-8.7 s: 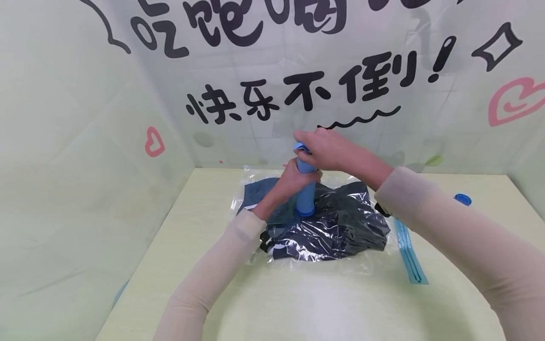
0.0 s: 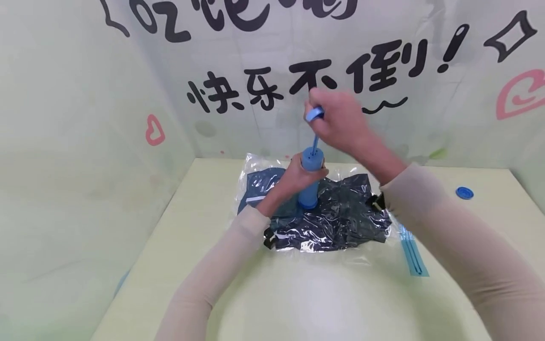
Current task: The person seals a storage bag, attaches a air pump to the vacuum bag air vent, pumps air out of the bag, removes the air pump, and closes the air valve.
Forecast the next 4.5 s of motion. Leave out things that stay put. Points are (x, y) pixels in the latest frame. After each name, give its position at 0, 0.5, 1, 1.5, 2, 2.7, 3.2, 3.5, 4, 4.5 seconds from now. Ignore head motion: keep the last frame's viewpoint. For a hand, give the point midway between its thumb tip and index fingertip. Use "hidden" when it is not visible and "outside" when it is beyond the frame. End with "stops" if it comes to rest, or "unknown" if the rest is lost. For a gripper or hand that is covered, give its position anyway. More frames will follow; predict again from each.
left hand: (318, 171) (317, 164) (316, 161) (310, 178) (295, 203) stops

